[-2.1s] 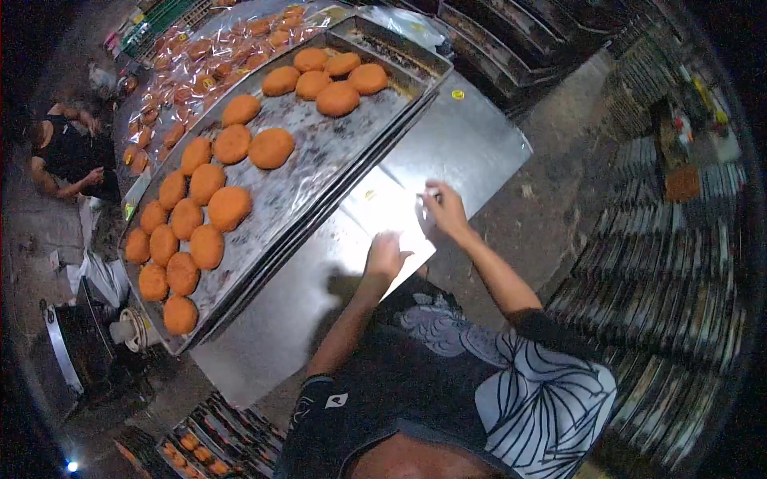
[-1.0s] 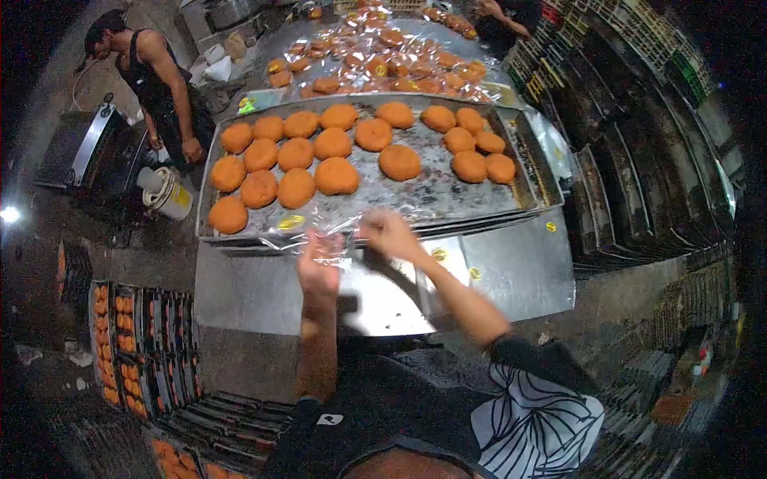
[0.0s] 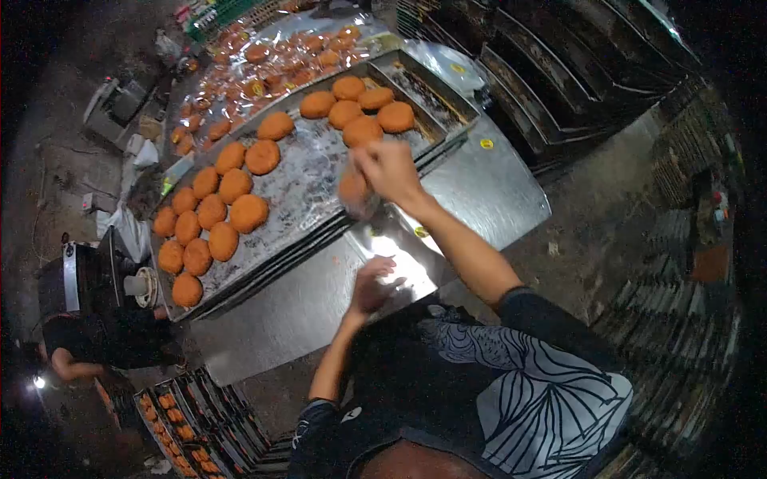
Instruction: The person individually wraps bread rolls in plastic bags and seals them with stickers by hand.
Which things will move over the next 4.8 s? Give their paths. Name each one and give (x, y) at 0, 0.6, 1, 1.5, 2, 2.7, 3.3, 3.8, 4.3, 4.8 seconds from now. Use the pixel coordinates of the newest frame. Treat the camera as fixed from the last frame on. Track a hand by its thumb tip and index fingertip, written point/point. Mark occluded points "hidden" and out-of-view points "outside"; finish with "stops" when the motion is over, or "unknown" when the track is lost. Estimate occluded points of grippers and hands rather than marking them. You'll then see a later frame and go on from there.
round orange bread roll: (171, 256) (171, 256) (171, 256) (171, 256) (169, 259) (217, 273) (283, 259) (238, 252) (291, 236) (377, 251)
clear plastic bag with yellow sticker: hidden (391, 243) (383, 247) (309, 249) (166, 368) (185, 265) (194, 243) (184, 252) (282, 232) (376, 247)
left hand: (396, 275)/(391, 270) (433, 258)/(434, 249) (395, 248)/(398, 248) (326, 268)/(326, 263) (168, 372)/(165, 360) (198, 280)/(206, 255) (203, 258)/(201, 255) (205, 267)/(216, 238) (355, 268)/(355, 261) (404, 275)/(393, 261)
right hand: (347, 178)/(348, 162) (432, 266)/(426, 262) (406, 251)/(412, 264) (331, 214)/(325, 218) (166, 270)/(152, 259) (217, 280)/(190, 241) (286, 278)/(261, 242) (240, 264)/(212, 234) (285, 152)/(293, 155) (363, 207)/(357, 190)

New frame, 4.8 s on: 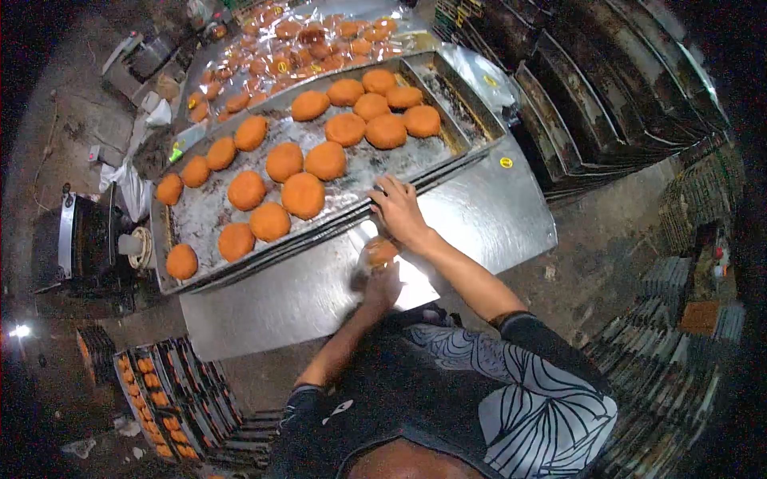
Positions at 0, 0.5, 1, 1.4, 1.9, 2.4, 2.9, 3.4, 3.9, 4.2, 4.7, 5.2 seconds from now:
round orange bread roll: (380, 251) (395, 258) (331, 41) hidden hidden hidden hidden hidden hidden hidden hidden hidden
round orange bread roll: (303, 195) (303, 195) (303, 195) (303, 195) (294, 193) (262, 254) (307, 44) hidden hidden hidden hidden hidden
round orange bread roll: (169, 189) (169, 189) (169, 189) (169, 189) (169, 189) (169, 189) (169, 189) (169, 189) (169, 189) (167, 191) (204, 238) (341, 183)
clear plastic bag with yellow sticker: (380, 249) (395, 259) (324, 44) hidden hidden hidden hidden hidden hidden hidden hidden hidden
clear plastic bag with yellow sticker: hidden hidden hidden (365, 269) (196, 276) (214, 241) (304, 46) hidden hidden hidden hidden hidden
clear plastic bag with yellow sticker: hidden hidden hidden hidden hidden hidden hidden (403, 267) (195, 252) (155, 322) (167, 251) (344, 181)
left hand: (403, 281)/(395, 266) (406, 290)/(404, 281) (398, 284)/(395, 278) (391, 267)/(388, 262) (191, 278)/(199, 263) (233, 263)/(229, 224) (409, 289)/(407, 276) (411, 272)/(407, 271) (202, 259)/(202, 244) (151, 329)/(151, 322) (174, 267)/(172, 247) (392, 259)/(385, 243)
right hand: (376, 209)/(372, 192) (408, 234)/(421, 227) (342, 159)/(342, 125) (392, 263)/(386, 260) (283, 206)/(292, 181) (264, 284)/(271, 213) (314, 104)/(316, 94) (420, 276)/(430, 277) (210, 243)/(203, 250) (159, 203)/(157, 181) (207, 259)/(186, 226) (365, 164)/(363, 145)

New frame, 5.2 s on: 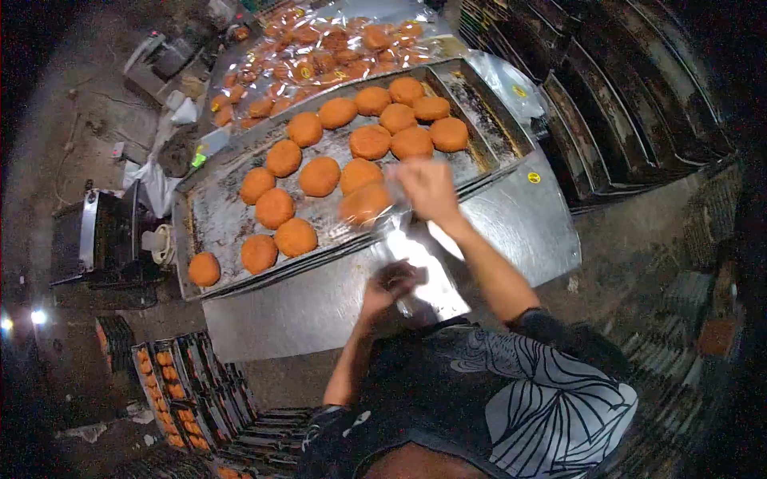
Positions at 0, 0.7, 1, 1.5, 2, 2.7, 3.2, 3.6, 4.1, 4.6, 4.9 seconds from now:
round orange bread roll: (296, 237) (296, 237) (296, 237) (284, 236) (300, 254) hidden hidden hidden hidden hidden hidden
round orange bread roll: (259, 254) (259, 254) (259, 254) (259, 254) (259, 254) (259, 254) (259, 254) (250, 258) (273, 274) (293, 260) (274, 81)
clear plastic bag with yellow sticker: hidden (425, 275) (347, 248) (206, 295) (273, 264) hidden hidden hidden hidden hidden hidden
clear plastic bag with yellow sticker: hidden hidden hidden hidden hidden (405, 290) (357, 263) (207, 317) (212, 252) (260, 265) (262, 89)
left hand: (413, 283)/(407, 265) (437, 285)/(432, 284) (385, 281)/(379, 270) (198, 304)/(201, 291) (303, 284)/(294, 251) (411, 290)/(417, 290) (391, 300)/(392, 295) (206, 317)/(207, 305) (226, 282)/(223, 257) (301, 285)/(308, 266) (426, 312)/(423, 295)
right hand: (388, 189)/(387, 168) (452, 285)/(452, 283) (387, 224)/(372, 225) (277, 247)/(283, 227) (301, 259)/(325, 220) (415, 315)/(415, 313) (393, 251)/(379, 246) (228, 263)/(210, 244) (257, 282)/(261, 242) (293, 272)/(276, 232) (252, 159)/(252, 141)

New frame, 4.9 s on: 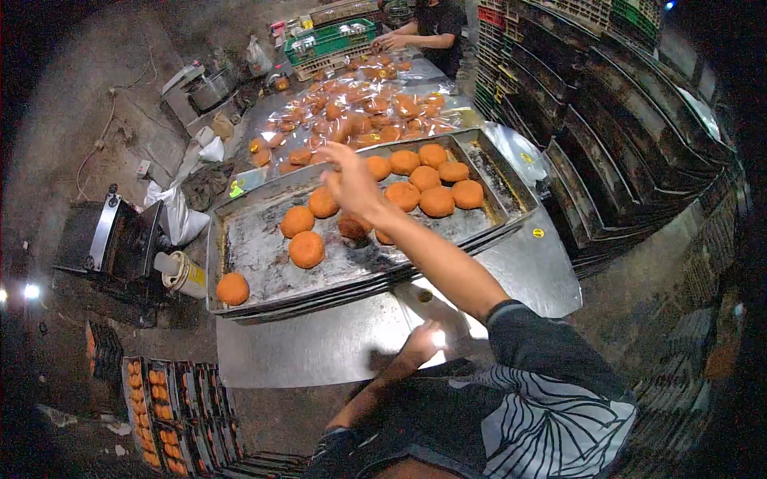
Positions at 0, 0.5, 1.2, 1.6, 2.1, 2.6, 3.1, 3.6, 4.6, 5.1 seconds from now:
round orange bread roll: (393, 226) (393, 226) (393, 226) (323, 279) (385, 287) hidden hidden hidden hidden hidden
round orange bread roll: (433, 154) (433, 154) (433, 154) (433, 154) (433, 154) (433, 154) (433, 154) (433, 154) (428, 172) (369, 275)
clear plastic bag with yellow sticker: hidden (434, 315) (318, 284) (274, 287) (361, 253) hidden hidden hidden hidden hidden
clear plastic bag with yellow sticker: hidden hidden hidden hidden hidden hidden (434, 309) (419, 233) (289, 314) (346, 259)
left hand: (445, 344)/(442, 329) (448, 324)/(448, 323) (301, 285)/(308, 278) (286, 289)/(276, 278) (369, 276)/(367, 254) (448, 337)/(450, 331) (446, 329)/(446, 327) (422, 272)/(415, 260) (293, 317)/(284, 306) (361, 276)/(370, 259)
right hand: (331, 181)/(331, 167) (453, 333)/(449, 333) (358, 258)/(375, 223) (337, 305)/(316, 279) (391, 305)/(409, 257) (391, 174)/(391, 176) (444, 335)/(442, 332) (462, 244)/(430, 236) (421, 183)/(424, 170) (371, 296)/(395, 243)

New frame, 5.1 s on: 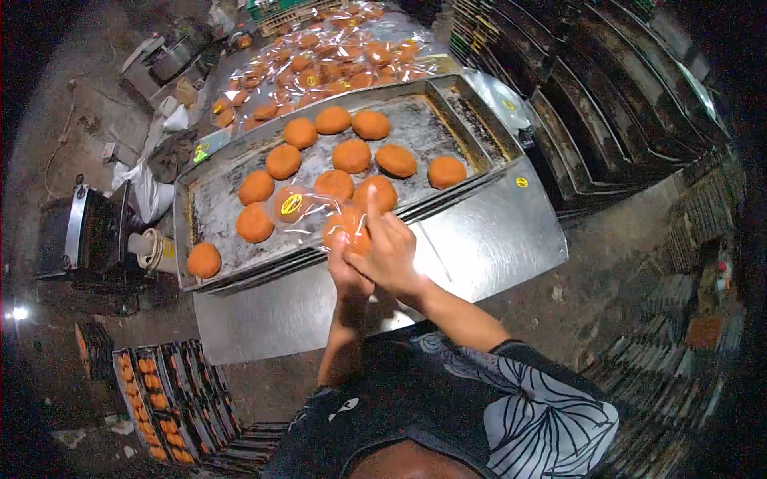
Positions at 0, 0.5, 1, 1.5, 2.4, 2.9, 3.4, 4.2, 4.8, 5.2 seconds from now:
round orange bread roll: (346, 231) (346, 54) hidden hidden hidden hidden hidden hidden hidden hidden
round orange bread roll: (395, 160) (395, 160) (395, 160) (395, 160) (334, 230) (307, 236) (321, 261) (340, 286) hidden hidden
clear plastic bag with yellow sticker: (319, 216) (349, 51) hidden hidden hidden hidden hidden hidden hidden hidden
clear plastic bag with yellow sticker: hidden hidden (425, 267) (400, 202) (301, 220) (283, 227) (290, 238) (345, 285) hidden hidden
left hand: (338, 234)/(345, 213) (429, 299)/(428, 286) (449, 290)/(444, 289) (388, 236)/(379, 217) (320, 234)/(297, 222) (301, 248)/(312, 224) (288, 254)/(300, 225) (375, 295)/(371, 282) (423, 274)/(426, 277) (445, 270)/(443, 264)
right hand: (350, 255)/(375, 194) (354, 119)/(365, 85) (451, 304)/(450, 297) (437, 209)/(405, 205) (339, 253)/(355, 195) (322, 270)/(343, 200) (337, 286)/(346, 240) (350, 267)/(345, 257) (422, 288)/(421, 285) (441, 257)/(433, 259)

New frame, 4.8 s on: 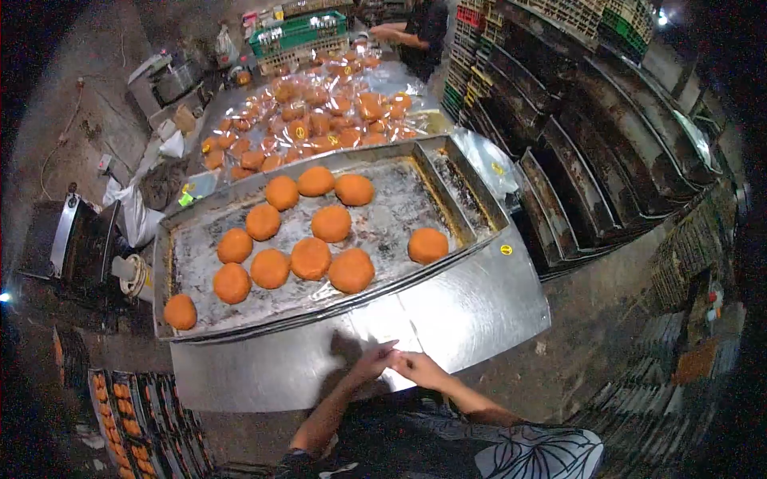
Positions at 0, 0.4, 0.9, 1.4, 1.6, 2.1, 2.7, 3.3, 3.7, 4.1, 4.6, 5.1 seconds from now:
round orange bread roll: (428, 245) (428, 245) (423, 243) (344, 335) (325, 312) (290, 66) hidden hidden hidden hidden hidden hidden
round orange bread roll: (351, 271) (351, 271) (351, 271) (351, 271) (351, 271) (351, 271) (351, 271) (341, 274) (317, 324) (353, 162) hidden hidden
clear plastic bag with yellow sticker: (386, 341) (391, 331) (262, 311) (305, 305) (317, 310) (291, 66) hidden hidden hidden hidden hidden hidden
clear plastic bag with yellow sticker: hidden hidden hidden hidden hidden (385, 343) (382, 343) (216, 336) (292, 317) (343, 164) hidden hidden
clear plastic bag with yellow sticker: hidden hidden hidden hidden hidden hidden hidden hidden hidden hidden (401, 349) (352, 280)
left hand: (397, 353)/(400, 353) (419, 351)/(417, 345) (261, 321)/(262, 301) (317, 329)/(314, 298) (343, 335)/(350, 317) (387, 355)/(387, 354) (416, 355)/(413, 352) (218, 342)/(216, 325) (299, 333)/(307, 302) (397, 371)/(395, 362) (406, 359)/(407, 357) (355, 339)/(350, 324)
right hand: (394, 366)/(395, 362) (415, 338)/(407, 339) (425, 237)/(435, 215) (328, 335)/(360, 293) (349, 314)/(357, 287) (394, 371)/(391, 362) (419, 346)/(410, 346) (338, 291)/(346, 265) (315, 329)/(346, 286) (313, 242)/(306, 214) (409, 374)/(407, 364) (379, 296)/(360, 284)

